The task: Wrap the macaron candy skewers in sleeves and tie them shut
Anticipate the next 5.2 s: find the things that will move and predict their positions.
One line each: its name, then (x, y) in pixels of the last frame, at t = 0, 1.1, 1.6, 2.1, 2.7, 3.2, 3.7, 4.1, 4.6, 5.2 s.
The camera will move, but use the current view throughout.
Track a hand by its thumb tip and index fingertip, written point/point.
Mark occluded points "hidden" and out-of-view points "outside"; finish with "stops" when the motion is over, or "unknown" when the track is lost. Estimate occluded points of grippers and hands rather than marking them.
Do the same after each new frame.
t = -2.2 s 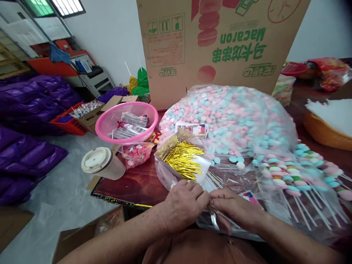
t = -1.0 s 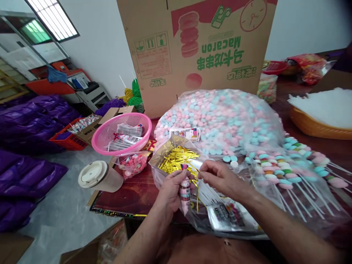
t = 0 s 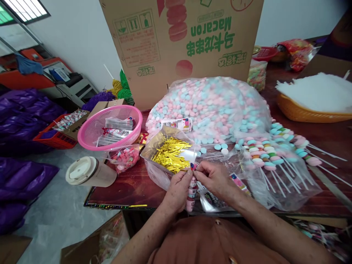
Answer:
sleeved pink macaron skewer: (191, 190) (208, 158) (215, 147) (329, 161) hidden hidden hidden hidden hidden hidden
clear printed candy sleeve: hidden hidden hidden hidden (237, 172) (229, 167) (242, 163) (243, 161) (239, 151) (238, 153)
blue, yellow and pink macaron skewer: hidden hidden hidden hidden hidden hidden hidden hidden (297, 133) (275, 165)
left hand: (195, 170)/(196, 177) (204, 162)/(197, 157) (216, 166)/(220, 167) (248, 180)/(243, 179) (232, 173)/(225, 180) (223, 164)/(221, 167) (239, 170)/(230, 171) (240, 170)/(233, 170) (222, 156)/(225, 156) (222, 153)/(223, 154)
right hand: (195, 172)/(199, 176) (213, 164)/(210, 167) (208, 172)/(215, 181) (300, 178)/(291, 180) (275, 184)/(270, 170) (237, 169)/(237, 164) (242, 168)/(246, 172) (252, 160)/(255, 176) (321, 150)/(318, 151) (345, 186)/(316, 174)

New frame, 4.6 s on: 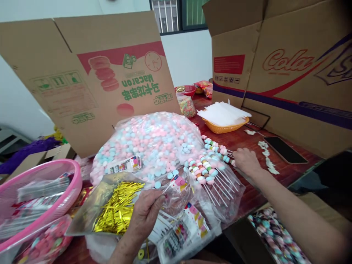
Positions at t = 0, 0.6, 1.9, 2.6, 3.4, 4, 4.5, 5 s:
clear printed candy sleeve: (176, 186) (171, 193) (145, 188) (159, 197) (156, 197) (160, 193) (154, 216) outside
blue, yellow and pink macaron skewer: (219, 148) (206, 188) (160, 203) (165, 207) (159, 200) (160, 193) (151, 222) outside
left hand: (161, 199)/(165, 196) (155, 199)/(160, 198) (143, 172)/(152, 167) (151, 176)/(160, 184) (164, 185)/(167, 194) (147, 221)/(141, 202) (160, 221)/(164, 224) (154, 235)/(148, 263)
right hand: (234, 158)/(234, 159) (243, 192)/(227, 188) (177, 220)/(185, 239) (180, 224)/(178, 238) (174, 219)/(180, 236) (178, 212)/(188, 226) (170, 204)/(167, 194) (157, 221)/(155, 220)

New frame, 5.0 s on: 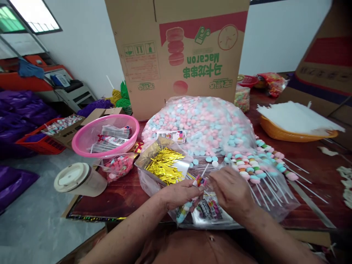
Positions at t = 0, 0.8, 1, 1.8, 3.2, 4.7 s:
clear printed candy sleeve: (190, 201) (142, 201) (142, 203) (178, 196) (205, 162) hidden
blue, yellow and pink macaron skewer: (188, 204) (141, 204) (141, 206) (178, 198) (205, 162) hidden
left hand: (207, 187)/(198, 203) (153, 190)/(157, 188) (149, 183)/(149, 186) (187, 176)/(185, 177) (187, 159)/(191, 161) (219, 189)/(215, 184)
right hand: (210, 179)/(205, 179) (173, 175)/(175, 184) (173, 178)/(173, 181) (184, 175)/(175, 165) (206, 177)/(204, 182) (319, 228)/(320, 223)

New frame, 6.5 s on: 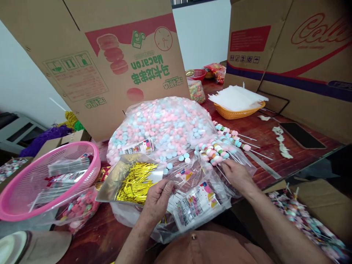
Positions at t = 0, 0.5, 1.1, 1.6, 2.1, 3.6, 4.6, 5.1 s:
clear printed candy sleeve: (184, 177) (182, 180) (190, 182) (187, 167) (176, 180) (170, 177) (173, 181) (173, 181)
pink, green and white macaron skewer: (210, 155) (214, 171) (213, 182) (202, 176) (182, 186) (179, 181) (182, 184) (181, 185)
left hand: (172, 183)/(174, 193) (170, 182)/(170, 196) (180, 180)/(172, 192) (158, 161)/(152, 146) (174, 158)/(176, 168) (148, 160)/(157, 159) (159, 162)/(166, 161) (156, 157)/(164, 158)
right hand: (221, 164)/(219, 168) (241, 177)/(229, 173) (243, 185)/(229, 185) (215, 190)/(211, 196) (192, 197)/(193, 209) (208, 198)/(204, 200) (212, 194)/(206, 195) (205, 198)/(205, 208)

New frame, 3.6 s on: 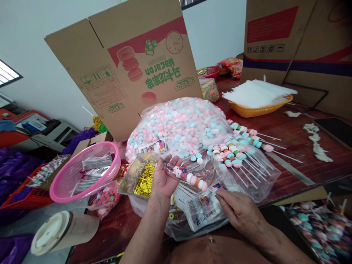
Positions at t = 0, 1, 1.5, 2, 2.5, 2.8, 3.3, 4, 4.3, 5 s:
clear printed candy sleeve: (182, 175) (185, 179) (184, 179) (179, 179) (186, 173) (189, 175) (192, 176) (200, 188) (198, 187) (196, 200)
pink, green and white macaron skewer: (191, 179) (194, 182) (192, 183) (186, 185) (192, 175) (191, 178) (192, 176) (198, 189) (197, 193) (195, 203)
left hand: (161, 158)/(169, 157) (171, 160)/(177, 160) (168, 156)/(176, 157) (170, 155)/(176, 162) (173, 157)/(180, 163) (189, 161)/(195, 172) (199, 166)/(207, 174) (202, 192)/(205, 188) (203, 184)/(205, 189) (205, 198)/(211, 204)
right hand: (221, 198)/(216, 200) (225, 195)/(219, 195) (217, 197)/(218, 208) (214, 208)/(209, 212) (218, 192)/(215, 195) (211, 193)/(208, 198) (205, 187)/(203, 194) (211, 186)/(216, 194) (213, 172)/(210, 164) (201, 184)/(207, 195)

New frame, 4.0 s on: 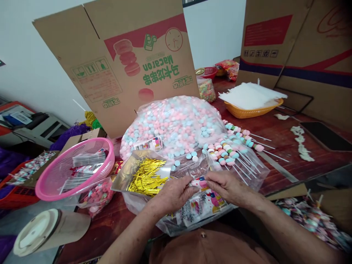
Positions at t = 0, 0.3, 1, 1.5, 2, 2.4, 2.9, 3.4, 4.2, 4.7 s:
clear printed candy sleeve: (195, 184) (193, 183) (191, 196) (171, 228) (149, 227) (134, 226) (153, 215) (162, 213) (161, 205) (161, 216)
pink, green and white macaron skewer: (193, 185) (191, 189) (190, 199) (171, 228) (149, 228) (134, 228) (153, 216) (162, 215) (161, 207) (161, 217)
gold twist tie: hidden hidden hidden hidden hidden hidden (157, 197) (158, 190) (160, 190) hidden
left hand: (197, 188)/(199, 184) (197, 181)/(199, 185) (199, 194)/(204, 199) (194, 206)/(189, 214) (151, 216)/(156, 216) (136, 202)/(139, 205) (156, 192)/(159, 194) (162, 193)/(165, 204) (161, 191)/(165, 200) (163, 195)/(166, 185)
right hand: (205, 182)/(209, 190) (207, 169)/(204, 162) (195, 181)/(200, 191) (199, 200)/(189, 201) (161, 198)/(168, 206) (157, 180)/(160, 184) (157, 192)/(164, 201) (163, 192)/(169, 201) (161, 193)/(169, 195) (165, 198)/(168, 206)

